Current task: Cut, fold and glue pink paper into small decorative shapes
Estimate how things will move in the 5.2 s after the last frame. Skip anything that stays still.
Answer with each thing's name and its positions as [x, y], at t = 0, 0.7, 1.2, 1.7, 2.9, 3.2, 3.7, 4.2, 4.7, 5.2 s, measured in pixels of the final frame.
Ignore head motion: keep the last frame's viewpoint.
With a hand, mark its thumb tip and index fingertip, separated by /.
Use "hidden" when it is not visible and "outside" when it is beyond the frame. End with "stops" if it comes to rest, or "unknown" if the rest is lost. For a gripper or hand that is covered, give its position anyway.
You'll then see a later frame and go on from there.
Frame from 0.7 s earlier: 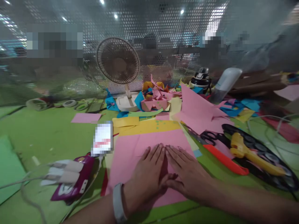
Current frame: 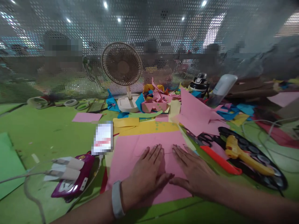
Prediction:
folded pink paper piece: [167, 157] [155, 161] [152, 162] [151, 160] [159, 160] [153, 160] [158, 158] [153, 154] stops
black and white water bottle: [199, 85] [199, 85] [199, 85] [199, 85] [199, 85] [199, 85] [199, 85] [194, 86] [196, 83] [207, 70]
left hand: [171, 178]/[165, 151] [153, 189]/[147, 155] unknown
right hand: [172, 180]/[171, 151] [181, 171]/[179, 150] [150, 159]/[162, 159] [179, 154]/[192, 154] [170, 154]/[182, 155] [170, 154]/[182, 155] [174, 126]/[181, 131] [191, 79]/[203, 70] [192, 74]/[207, 61] [208, 47]/[232, 14]

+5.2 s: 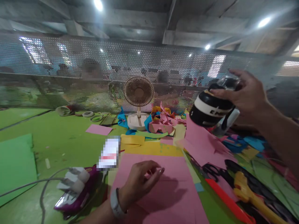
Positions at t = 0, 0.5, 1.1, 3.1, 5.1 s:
black and white water bottle: [212, 106] [175, 199] [177, 204] hidden hidden
left hand: [162, 172]/[161, 173] outside/[168, 167] outside/[180, 173] unknown
right hand: [211, 91]/[228, 72] [171, 220]/[170, 158] outside/[159, 172] unknown

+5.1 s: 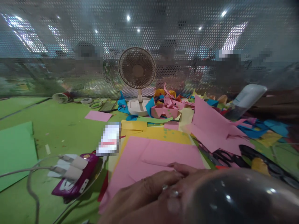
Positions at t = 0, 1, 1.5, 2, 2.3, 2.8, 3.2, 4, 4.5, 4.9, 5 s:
folded pink paper piece: [155, 162] [155, 162] [155, 162] [155, 162] [155, 162] [155, 162] [155, 162] [155, 162] [155, 162] [164, 175] [165, 175]
black and white water bottle: hidden hidden [178, 209] [171, 200] [166, 196] [167, 185] [237, 84] [216, 93] [222, 93] stops

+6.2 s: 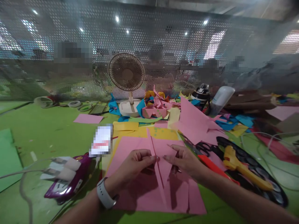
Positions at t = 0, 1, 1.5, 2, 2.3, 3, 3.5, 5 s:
folded pink paper piece: [161, 162] [159, 159] [158, 167] [158, 171] [158, 166] [158, 165] [159, 167] [161, 175]
left hand: [159, 157]/[155, 164] [155, 157]/[154, 152] [152, 156]/[156, 154] [156, 156]/[159, 165] [159, 158]/[158, 167] [162, 163]/[161, 168] [163, 165]/[154, 170] [168, 180]/[163, 183]
right hand: [164, 160]/[164, 154] [167, 160]/[162, 159] [170, 158]/[162, 153] [171, 157]/[167, 158] [173, 152]/[165, 145] [168, 150]/[169, 158] [168, 151]/[168, 158] [163, 165]/[164, 167]

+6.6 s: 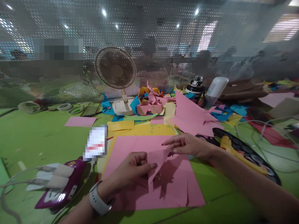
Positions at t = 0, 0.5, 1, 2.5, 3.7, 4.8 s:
folded pink paper piece: [156, 161] [154, 161] [152, 167] [133, 133] [141, 143] [141, 145]
black scissors: [199, 137] [199, 137] [199, 137] [195, 140] [209, 136] [166, 163]
left hand: [158, 165]/[152, 170] [145, 151]/[153, 162] [154, 158]/[156, 157] [134, 139]/[134, 145] [138, 143]/[136, 154] [139, 143]/[140, 143]
right hand: [172, 151]/[162, 144] [170, 157]/[157, 149] [165, 158]/[157, 159] [204, 145]/[205, 141] [224, 138]/[221, 135] [167, 172]/[173, 170]

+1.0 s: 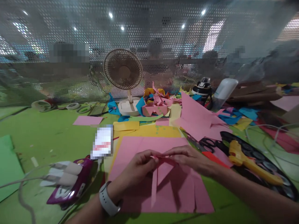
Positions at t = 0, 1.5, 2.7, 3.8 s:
folded pink paper piece: [159, 169] [141, 134] [148, 145] [148, 146]
black scissors: [204, 143] [203, 144] [217, 141] [173, 166]
left hand: [161, 160]/[164, 159] [142, 140]/[141, 147] [145, 145]/[144, 155] [146, 144]/[147, 145]
right hand: [172, 161]/[164, 161] [212, 149]/[213, 145] [234, 143]/[232, 139] [175, 176]/[180, 174]

